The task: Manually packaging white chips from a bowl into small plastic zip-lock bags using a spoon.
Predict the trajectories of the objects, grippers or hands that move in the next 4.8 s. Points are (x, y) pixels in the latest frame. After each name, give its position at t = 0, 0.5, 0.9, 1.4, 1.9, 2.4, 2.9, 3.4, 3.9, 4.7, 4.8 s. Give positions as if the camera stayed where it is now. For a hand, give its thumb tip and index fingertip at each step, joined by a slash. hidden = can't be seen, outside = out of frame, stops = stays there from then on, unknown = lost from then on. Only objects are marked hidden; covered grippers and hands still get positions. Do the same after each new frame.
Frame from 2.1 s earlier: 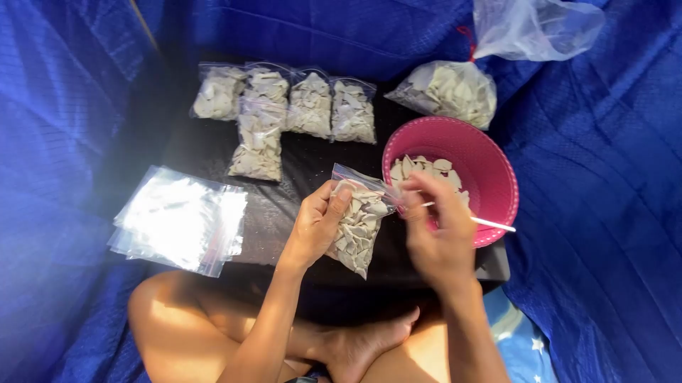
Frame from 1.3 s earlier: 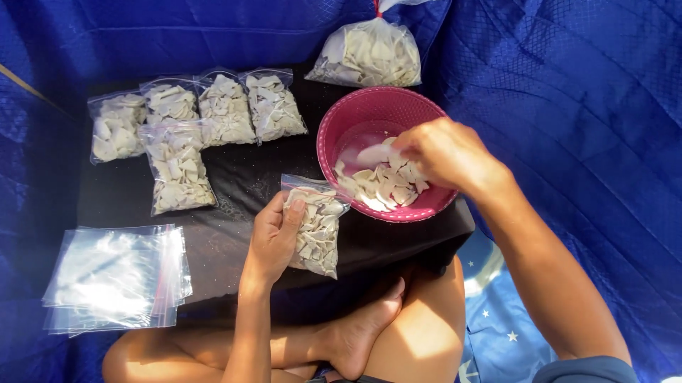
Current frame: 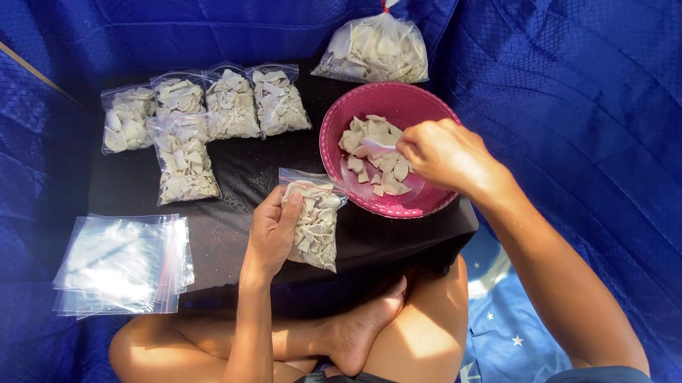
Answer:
white plastic spoon: (392, 148) (413, 122) (430, 119) (432, 168) (400, 124) (413, 125) (391, 191) (406, 121) (418, 126) (417, 176) (429, 160)
right hand: (407, 149)/(409, 160) (427, 131)/(419, 136) (441, 128)/(437, 132) (443, 162)/(446, 169) (417, 131)/(410, 129) (434, 137)/(428, 136) (408, 189)/(408, 200) (424, 129)/(417, 127) (434, 132)/(425, 137) (439, 172)/(442, 175) (453, 157)/(456, 165)

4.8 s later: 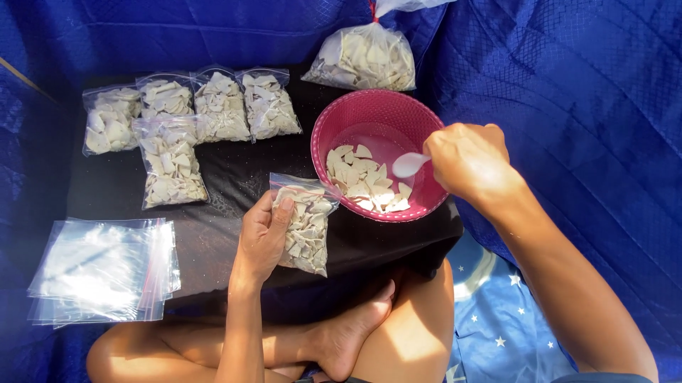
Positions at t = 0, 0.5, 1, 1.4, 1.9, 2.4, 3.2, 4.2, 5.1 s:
small zip-lock bag of white chips: (303, 224) (307, 222) (307, 219) (290, 206) (271, 194) (277, 182) (281, 188) (272, 180) (259, 186)
white plastic spoon: (422, 160) (415, 174) (374, 142) stops
left hand: (290, 202)/(303, 211) (293, 198)/(307, 204) (293, 198)/(303, 198) (271, 183)/(284, 191) (247, 176)/(263, 184) (257, 166)/(267, 176) (259, 177)/(272, 176) (247, 162)/(265, 170) (220, 168)/(214, 152)
right hand: (443, 160)/(446, 167) (438, 172)/(439, 180) (445, 177)/(445, 166) (328, 233)/(319, 217) (300, 206)/(293, 190) (306, 192)/(297, 185) (316, 195)/(301, 188) (313, 189)/(291, 175) (301, 187)/(284, 167)

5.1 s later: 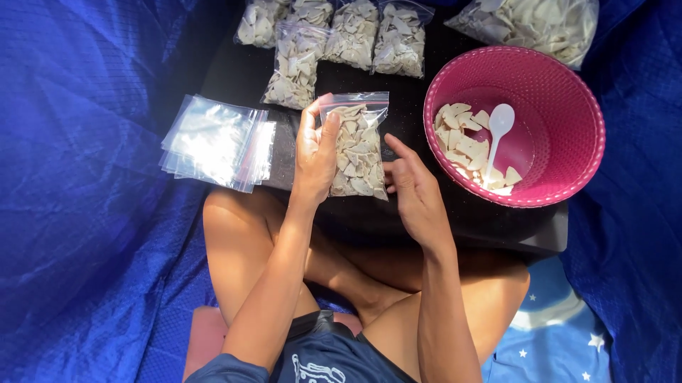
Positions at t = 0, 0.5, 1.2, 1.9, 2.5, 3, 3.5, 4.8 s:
small zip-lock bag of white chips: (356, 146) (372, 159) (367, 169) (362, 165) (361, 165) (363, 160) (377, 148) (398, 155)
white plastic spoon: (496, 139) (496, 139) (496, 139) (496, 139) (496, 139) (496, 139) (496, 139) (548, 159)
left hand: (330, 114)/(330, 98) (366, 131)/(347, 85) (385, 147)/(378, 144) (381, 135)/(392, 133) (377, 139)/(393, 132) (380, 140)/(393, 116) (374, 161)/(383, 146) (397, 156)/(400, 146)
right hand: (397, 163)/(388, 137) (358, 192)/(377, 152) (354, 197)/(375, 156) (353, 193)/(370, 157) (352, 192)/(368, 160) (353, 193)/(369, 161) (364, 182)/(378, 153) (575, 168)/(565, 172)

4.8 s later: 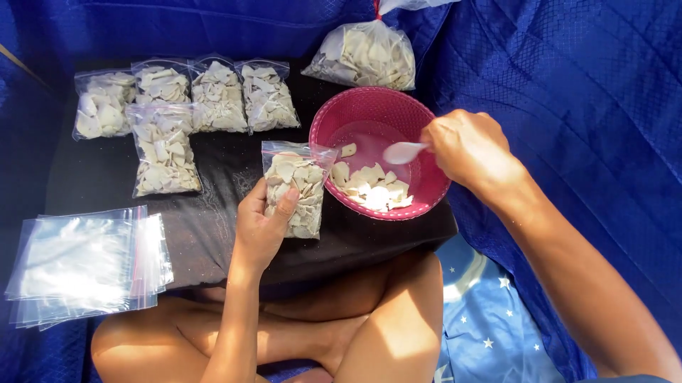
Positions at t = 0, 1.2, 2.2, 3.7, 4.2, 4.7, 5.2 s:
white plastic spoon: (418, 148) (389, 148) (411, 138) (414, 136) (426, 145) (424, 178) (419, 177)
right hand: (439, 149)/(434, 154) (407, 152)/(401, 155) (431, 146)/(425, 149) (435, 142)/(429, 144) (447, 149)/(445, 154) (440, 177)/(449, 180) (441, 169)/(442, 170)

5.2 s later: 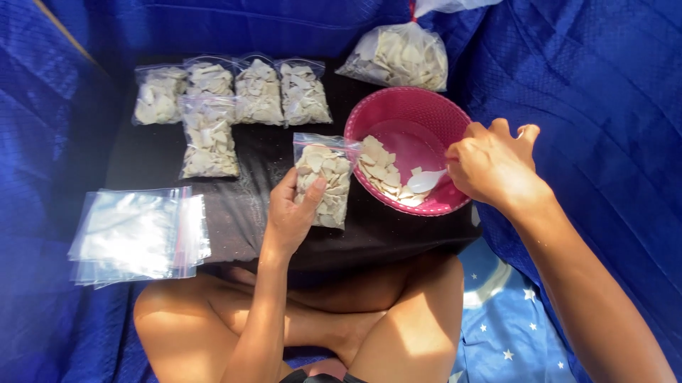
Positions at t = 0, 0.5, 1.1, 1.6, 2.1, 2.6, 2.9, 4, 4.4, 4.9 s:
small zip-lock bag of white chips: (324, 180) (314, 183) (294, 164) (299, 156) (303, 162) (305, 166) (307, 167) (284, 163) (286, 159) (297, 171)
white plastic spoon: (437, 174) (415, 145) stops
left hand: (325, 180)/(325, 174) (321, 191)/(316, 177) (307, 197)/(297, 169) (306, 186)/(299, 166) (313, 182)/(301, 162) (314, 185)/(302, 166) (314, 187)/(302, 162) (294, 182)/(280, 154) (293, 180)/(280, 154) (299, 156)/(287, 125)
right hand: (460, 167)/(461, 168) (331, 165)/(333, 163) (319, 178)/(334, 122) (314, 181)/(308, 162) (316, 175)/(312, 159) (317, 177)/(315, 160) (319, 180)/(317, 161) (302, 189)/(303, 162) (301, 192)/(301, 165) (294, 204)/(298, 179)

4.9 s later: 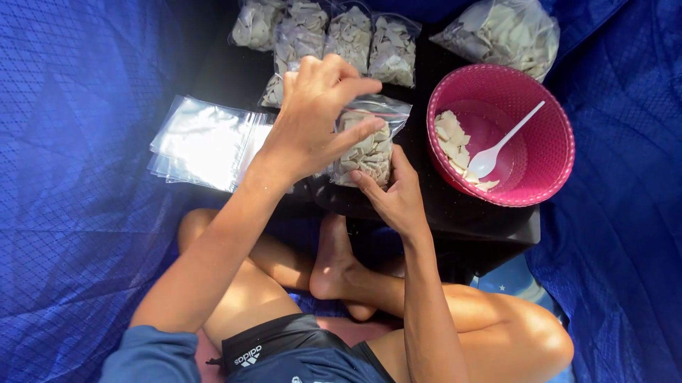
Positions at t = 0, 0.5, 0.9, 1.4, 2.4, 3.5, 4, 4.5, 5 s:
small zip-lock bag of white chips: (367, 143) (365, 151) (362, 148) (360, 151) (358, 143) (370, 140) (370, 133) (350, 91) (348, 79)
left hand: (381, 126)/(379, 90) (388, 117)/(376, 117) (387, 109)/(376, 108) (390, 111)/(377, 107) (350, 148)/(354, 136) (357, 166)/(353, 141) (350, 155)/(341, 123) (308, 91)/(299, 64) (343, 78)/(308, 43)
right hand: (355, 175)/(364, 152) (350, 181)/(361, 157) (351, 181)/(360, 157) (352, 183)/(361, 156) (367, 168)/(371, 142) (369, 161)/(383, 132) (362, 155)/(372, 133) (360, 98)/(374, 75) (364, 91)/(388, 60)

